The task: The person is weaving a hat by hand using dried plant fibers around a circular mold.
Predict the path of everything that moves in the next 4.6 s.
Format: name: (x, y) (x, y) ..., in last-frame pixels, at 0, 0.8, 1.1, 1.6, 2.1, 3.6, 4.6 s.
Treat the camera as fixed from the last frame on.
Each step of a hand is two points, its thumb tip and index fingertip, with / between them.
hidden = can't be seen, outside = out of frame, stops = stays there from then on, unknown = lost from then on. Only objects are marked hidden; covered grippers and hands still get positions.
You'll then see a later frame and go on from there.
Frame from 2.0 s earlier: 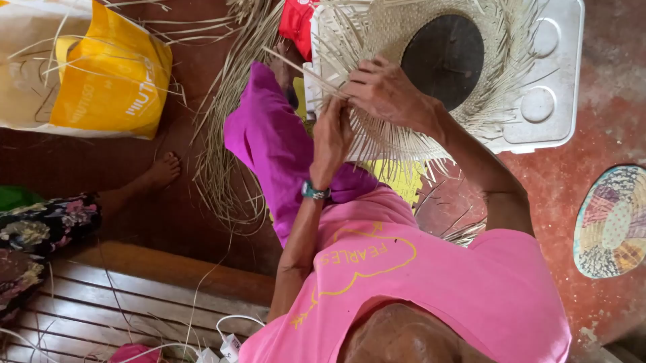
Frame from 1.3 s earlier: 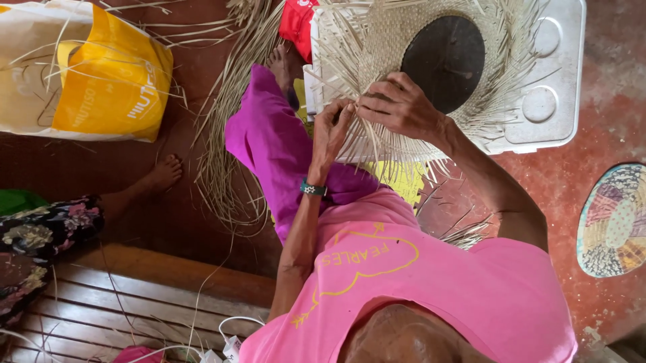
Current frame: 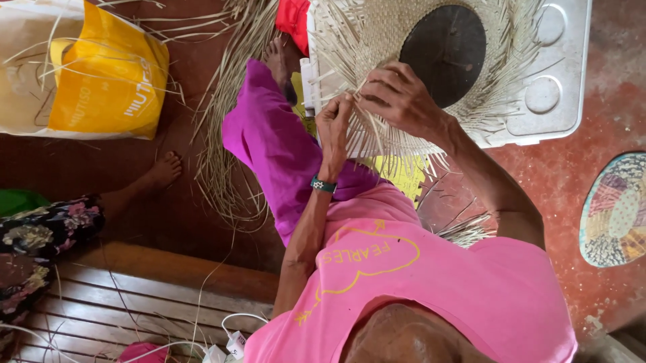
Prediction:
left hand: (348, 96)/(342, 117) (356, 99)/(359, 95) (356, 100)/(358, 95) (352, 92)/(352, 114) (355, 98)/(353, 101) (340, 102)/(348, 99) (341, 107)/(347, 104)
right hand: (363, 98)/(361, 94) (349, 87)/(359, 78) (348, 87)/(356, 86) (362, 110)/(362, 107) (356, 102)/(355, 91) (351, 109)/(362, 100) (353, 105)/(362, 98)

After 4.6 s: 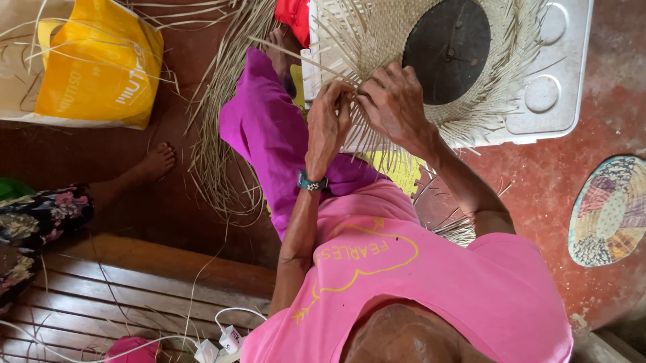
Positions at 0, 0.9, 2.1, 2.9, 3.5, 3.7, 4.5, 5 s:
left hand: (346, 97)/(353, 94) (354, 92)/(355, 103) (347, 94)/(350, 95) (356, 87)/(363, 96) (355, 82)/(360, 91) (358, 83)/(356, 103) (362, 82)/(359, 99) (357, 78)/(348, 102)
right hand: (357, 96)/(367, 89) (377, 62)/(386, 60) (354, 82)/(353, 73) (358, 77)/(353, 75) (368, 79)/(362, 81) (355, 65)/(355, 67) (348, 63)/(356, 59) (366, 96)/(362, 91)

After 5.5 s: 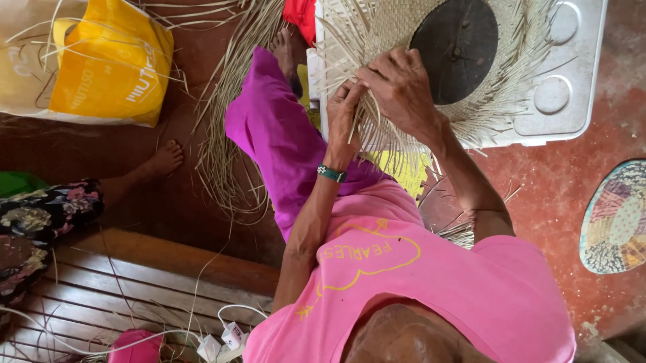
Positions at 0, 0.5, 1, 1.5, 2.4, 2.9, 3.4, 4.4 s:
left hand: (366, 83)/(357, 95) (365, 82)/(362, 83) (357, 80)/(350, 96) (354, 80)/(354, 96) (350, 90)/(354, 95) (350, 89)/(353, 88) (358, 87)/(353, 99) (351, 86)/(356, 85)
right hand: (367, 75)/(361, 69) (369, 72)/(370, 72) (357, 100)/(351, 94) (361, 101)/(361, 84) (365, 89)/(372, 90) (365, 85)/(363, 84) (363, 76)/(369, 75) (359, 77)/(355, 66)

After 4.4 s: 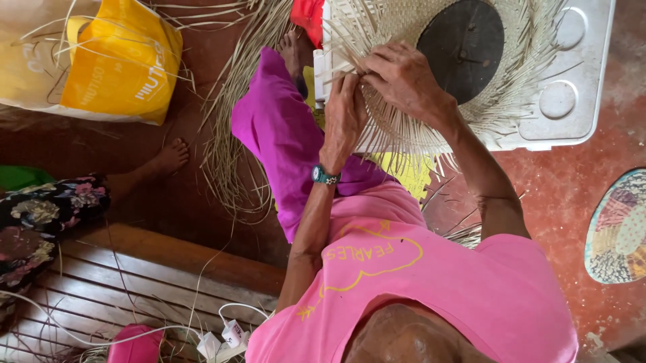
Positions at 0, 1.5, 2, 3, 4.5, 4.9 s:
left hand: (358, 85)/(363, 84) (366, 76)/(363, 93) (367, 77)/(372, 79) (373, 72)/(356, 98) (362, 65)/(365, 83) (368, 67)/(352, 87)
right hand: (366, 77)/(362, 66) (374, 81)/(375, 76) (358, 65)/(372, 59) (389, 91)/(387, 89) (367, 81)/(368, 76) (370, 94)/(377, 85)

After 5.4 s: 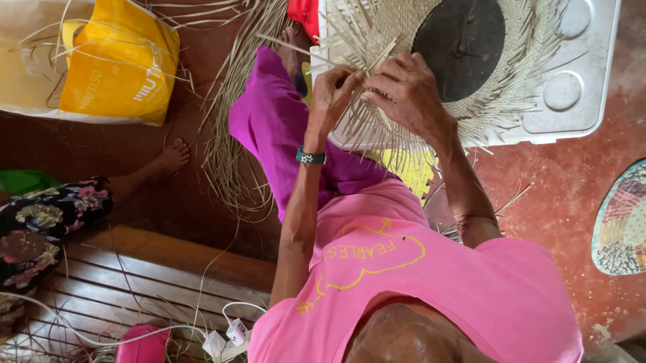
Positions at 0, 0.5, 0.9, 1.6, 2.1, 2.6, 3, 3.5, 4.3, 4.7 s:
left hand: (362, 73)/(363, 82) (353, 76)/(354, 82) (351, 85)/(354, 86) (358, 85)/(353, 95) (359, 80)/(358, 89) (358, 75)/(348, 89) (352, 83)/(357, 81) (356, 78)/(364, 79) (359, 74)/(363, 85) (365, 76)/(358, 94)
right hand: (362, 95)/(368, 82) (358, 85)/(370, 78) (365, 85)/(371, 78) (364, 75)/(366, 74) (370, 69)/(372, 66) (365, 80)/(354, 70) (357, 71)/(355, 65) (358, 72)/(357, 71) (367, 78)/(371, 77) (361, 54)/(359, 57)

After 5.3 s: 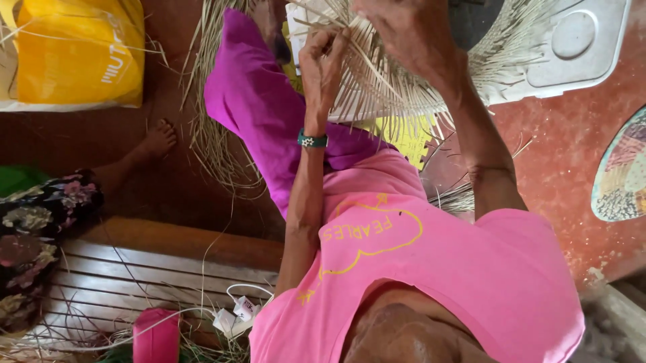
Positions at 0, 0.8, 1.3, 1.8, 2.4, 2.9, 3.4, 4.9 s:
partly woven straw hat on a dark round mold: (440, 22) (437, 16) (433, 24) (414, 37) (414, 43) (416, 45) (414, 53) (409, 53)
left hand: (347, 33)/(347, 48) (341, 29)/(360, 35) (367, 34)/(351, 67) (361, 69)/(354, 94) (358, 79)/(367, 82) (354, 67)/(346, 89) (341, 55)/(335, 81) (340, 62)/(334, 63)
right hand: (368, 3)/(358, 4) (360, 75)/(365, 68) (498, 36)/(517, 10) (457, 10)/(453, 25) (462, 10)/outside (470, 11)/(471, 3) (468, 21)/(458, 23) (348, 55)/(345, 56)

